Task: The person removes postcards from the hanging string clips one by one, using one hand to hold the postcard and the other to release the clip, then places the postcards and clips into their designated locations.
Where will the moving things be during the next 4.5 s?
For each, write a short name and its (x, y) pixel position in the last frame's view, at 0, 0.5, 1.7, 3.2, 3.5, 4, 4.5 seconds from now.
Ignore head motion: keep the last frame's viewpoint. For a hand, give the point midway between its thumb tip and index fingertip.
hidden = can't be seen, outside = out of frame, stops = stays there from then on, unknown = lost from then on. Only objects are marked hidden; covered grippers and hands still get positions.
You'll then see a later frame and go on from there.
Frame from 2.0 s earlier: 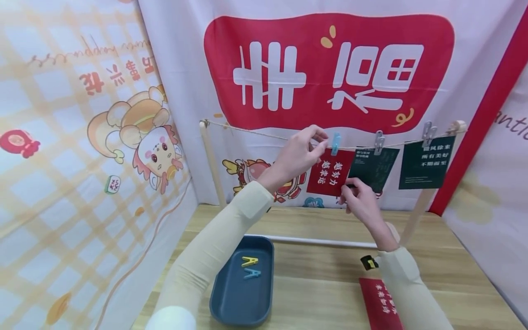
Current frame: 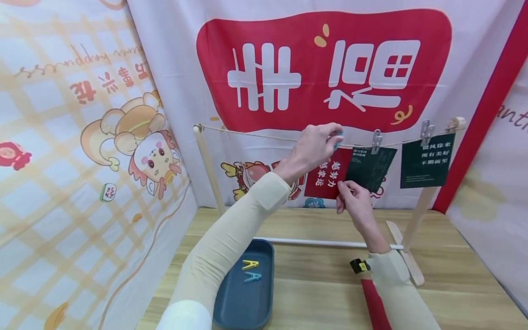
red postcard: (328, 175) (326, 178) (336, 193) (364, 234) (369, 239) (374, 248) (377, 263)
light blue clothespin: (337, 141) (337, 138) (329, 134) (285, 174) (281, 182) (270, 196) (260, 214)
left hand: (340, 136) (341, 129) (321, 133) (277, 178) (272, 187) (263, 200) (252, 218)
right hand: (333, 185) (332, 190) (340, 205) (369, 248) (373, 254) (380, 262) (381, 274)

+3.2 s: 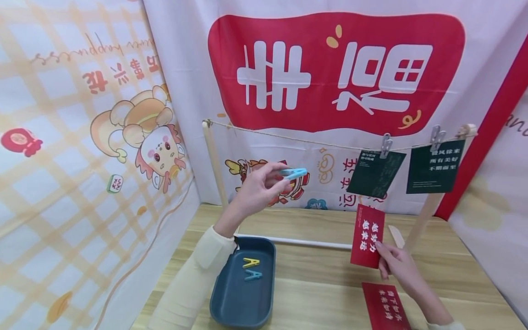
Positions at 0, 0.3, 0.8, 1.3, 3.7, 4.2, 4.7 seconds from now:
red postcard: (368, 237) (373, 242) (378, 251) (380, 265) (386, 306) stops
light blue clothespin: (294, 173) (289, 181) (277, 194) (266, 212) (259, 278) stops
left hand: (285, 177) (280, 185) (270, 198) (257, 216) (250, 277) (250, 280) (248, 281)
right hand: (373, 251) (377, 257) (383, 265) (383, 277) (394, 316) stops

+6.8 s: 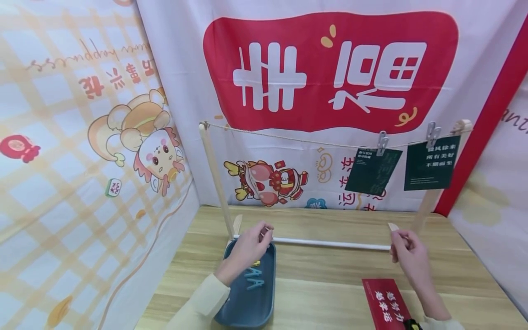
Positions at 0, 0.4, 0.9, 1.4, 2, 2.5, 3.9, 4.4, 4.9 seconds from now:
left hand: (269, 231) (273, 222) (271, 199) (280, 168) (312, 139) (347, 123) (387, 142) stops
right hand: (387, 234) (390, 219) (389, 198) (384, 186) (380, 180) (382, 181) (378, 183) stops

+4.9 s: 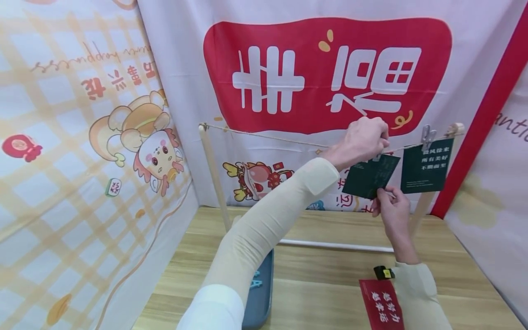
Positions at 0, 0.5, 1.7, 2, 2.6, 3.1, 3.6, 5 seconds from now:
green postcard with small text: (370, 176) (372, 177) (368, 196) (367, 203) (369, 217) (373, 237) (378, 248) hidden
gray clothespin: (378, 138) (378, 137) (356, 128) (340, 139) (317, 178) (287, 205) (273, 227) (257, 290)
left hand: (384, 146) (380, 131) (354, 131) (337, 141) (306, 182) (278, 208) (266, 229) (251, 288)
right hand: (374, 188) (375, 190) (372, 208) (371, 215) (376, 231) (382, 249) (386, 262) unknown

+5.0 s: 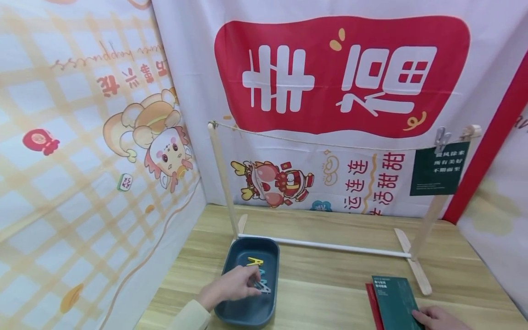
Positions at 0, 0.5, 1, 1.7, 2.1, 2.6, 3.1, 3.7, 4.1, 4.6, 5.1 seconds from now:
left hand: (257, 287) (254, 291) (251, 290) (250, 288) (250, 282) (255, 267) (259, 254) (277, 231) (293, 218) (309, 194) (357, 164)

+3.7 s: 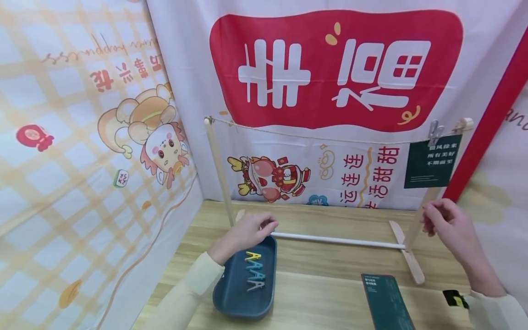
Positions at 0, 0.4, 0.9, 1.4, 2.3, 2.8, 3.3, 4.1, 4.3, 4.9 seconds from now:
left hand: (274, 225) (290, 212) (306, 188) (352, 158) (420, 126) (440, 129) (433, 136) (437, 127) (439, 124) (434, 124)
right hand: (419, 207) (431, 192) (438, 181) (438, 176) (448, 165) (445, 167) (444, 169) (441, 170) (442, 170) (447, 172)

